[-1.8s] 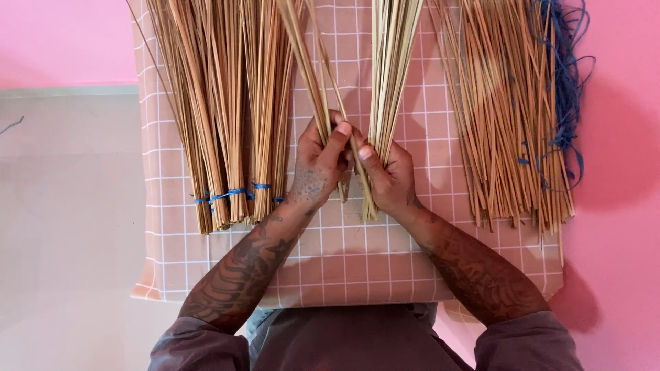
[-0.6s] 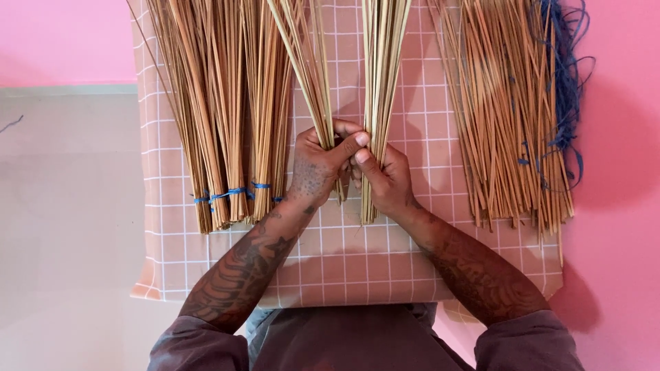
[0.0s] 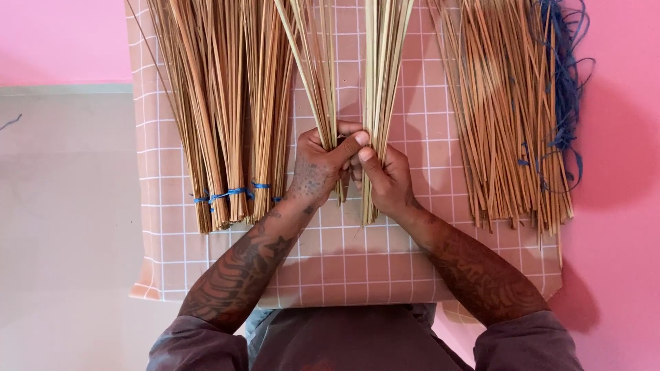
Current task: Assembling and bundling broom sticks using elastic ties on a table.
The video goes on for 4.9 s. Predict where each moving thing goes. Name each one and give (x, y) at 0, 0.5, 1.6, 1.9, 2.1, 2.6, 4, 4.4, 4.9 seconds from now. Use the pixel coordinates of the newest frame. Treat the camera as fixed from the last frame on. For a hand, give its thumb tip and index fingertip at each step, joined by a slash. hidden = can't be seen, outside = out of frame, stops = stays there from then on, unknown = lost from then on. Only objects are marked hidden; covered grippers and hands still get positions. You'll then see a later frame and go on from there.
bunch of pale broom sticks: (379, 93) (377, 93) (385, 93) (386, 94) (387, 93) (394, 92) (391, 94) (396, 94) (396, 94)
left hand: (364, 131)/(364, 128) (357, 130)/(359, 129) (366, 133)/(365, 130) (361, 130)/(363, 130) (358, 129)/(361, 130) (333, 117)/(344, 117) (361, 130)/(362, 131) (355, 126)/(359, 132) (334, 117)/(346, 118)
right hand: (364, 149)/(356, 161) (363, 149)/(353, 160) (362, 143)/(354, 157) (363, 142)/(354, 158) (361, 143)/(353, 158) (366, 146)/(357, 156) (355, 145)/(357, 157) (360, 141)/(360, 156) (369, 146)/(368, 157)

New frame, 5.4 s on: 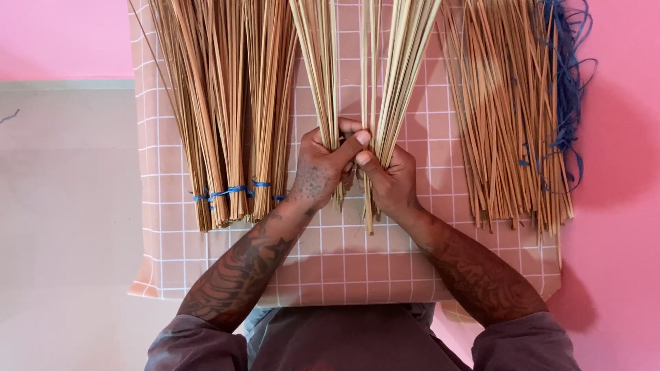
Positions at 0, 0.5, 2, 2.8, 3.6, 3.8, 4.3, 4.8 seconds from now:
bunch of tan broom sticks: (325, 91) (324, 86) (322, 90) (321, 89) (323, 88) (321, 87) (310, 83) (304, 84)
bunch of pale broom sticks: (395, 93) (397, 92) (393, 92) (406, 92) stops
left hand: (366, 133)/(365, 130) (346, 124)/(355, 128) (375, 133)/(370, 128) (359, 123)/(361, 130) (362, 127)/(362, 130) (364, 131)/(362, 132) (341, 112)/(357, 118) (328, 111)/(346, 119)
right hand: (354, 144)/(356, 152) (366, 148)/(361, 154) (354, 150)/(358, 159) (369, 138)/(366, 154) (365, 140)/(362, 151) (365, 141)/(362, 155) (372, 143)/(366, 154) (369, 146)/(363, 157)

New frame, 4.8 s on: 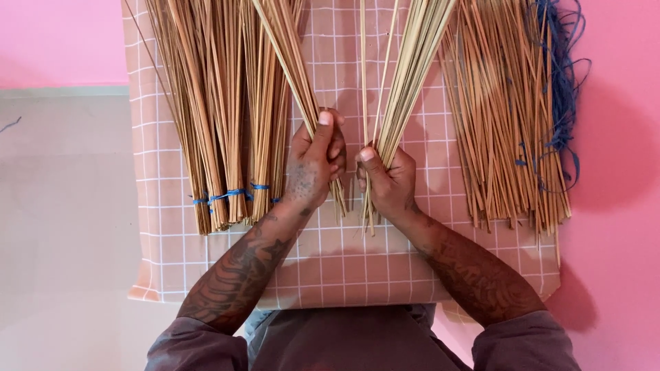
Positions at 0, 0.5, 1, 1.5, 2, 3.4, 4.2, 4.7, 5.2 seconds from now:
bunch of tan broom sticks: (301, 88) (323, 91) (316, 91) (316, 91) (321, 91) (284, 80) (323, 83) (307, 82) (333, 87)
bunch of pale broom sticks: (403, 93) (401, 93) (404, 93) (395, 94) (389, 93) (408, 93) stops
left hand: (325, 114)/(343, 121) (358, 133)/(360, 138) (344, 120)/(361, 127) (341, 121)/(355, 117) (356, 129)/(363, 138) (341, 129)/(346, 144) (352, 142)/(343, 149) (343, 132)/(337, 155) (364, 147)/(356, 156)

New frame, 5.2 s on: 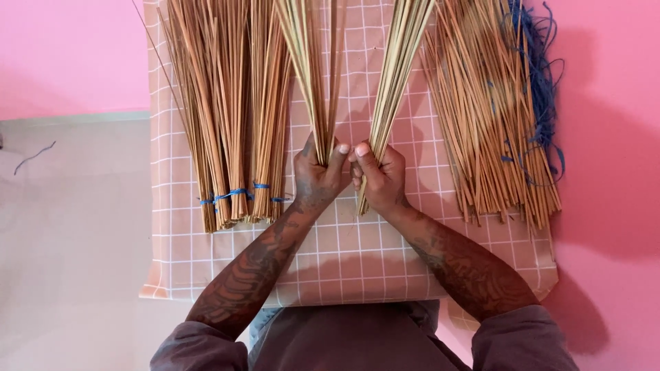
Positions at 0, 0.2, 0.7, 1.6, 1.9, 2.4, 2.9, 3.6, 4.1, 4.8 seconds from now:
bunch of pale broom sticks: (390, 93) (388, 93) (388, 91) (375, 93) (370, 93) (361, 94) (366, 95) (368, 95) (359, 93) (370, 94)
left hand: (347, 142)/(341, 151) (334, 137)/(331, 135) (322, 132)/(334, 129) (335, 119)/(336, 129) (357, 126)/(354, 133) (340, 122)/(341, 126) (342, 125)/(344, 133) (346, 129)/(349, 134) (348, 141)/(351, 144) (344, 129)/(346, 137)
right hand: (360, 147)/(351, 160) (361, 146)/(350, 160) (360, 146)/(351, 160) (357, 145)/(347, 162) (353, 144)/(343, 161) (346, 146)/(340, 161) (344, 148)/(342, 161) (353, 143)/(346, 160) (345, 135)/(337, 155) (350, 136)/(349, 148)

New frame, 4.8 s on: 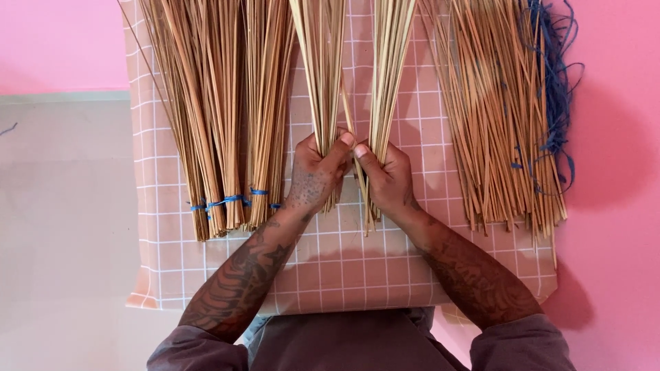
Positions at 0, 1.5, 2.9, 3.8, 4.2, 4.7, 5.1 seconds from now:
bunch of tan broom sticks: (324, 95) (322, 98) (306, 96) (307, 97) (325, 99) (318, 100) (317, 101)
bunch of pale broom sticks: (384, 97) (394, 98) (383, 96) (372, 97) (374, 97) (366, 100) (372, 98)
left hand: (352, 133)/(354, 142) (357, 139)/(353, 136) (328, 119)/(340, 127) (330, 123)/(339, 128) (365, 134)/(365, 134) (363, 136)/(363, 138) (350, 135)/(352, 142)
right hand: (360, 143)/(357, 155) (361, 145)/(361, 142) (372, 143)/(358, 143) (368, 146)/(351, 147) (366, 144)/(350, 147) (359, 146)/(347, 157) (360, 142)/(351, 154)

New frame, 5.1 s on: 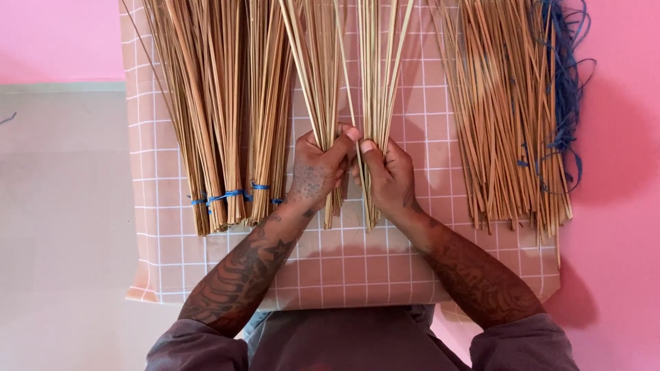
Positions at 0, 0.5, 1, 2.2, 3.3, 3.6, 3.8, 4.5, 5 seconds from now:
bunch of pale broom sticks: (377, 93) (397, 91) (396, 92) (392, 94) (371, 96) (375, 96) (384, 93) (379, 95) (370, 96)
left hand: (354, 130)/(356, 137) (341, 117)/(351, 130) (339, 122)/(347, 125) (347, 128)/(352, 138) (368, 133)/(366, 136) (355, 128)/(356, 134) (344, 125)/(353, 137) (331, 120)/(343, 133) (360, 133)/(355, 135)
right hand: (365, 138)/(355, 150) (383, 133)/(370, 140) (382, 136)/(368, 143) (375, 138)/(364, 148) (360, 147)/(353, 161) (363, 144)/(355, 158) (369, 142)/(361, 155) (369, 145)/(358, 158) (362, 147)/(351, 161)

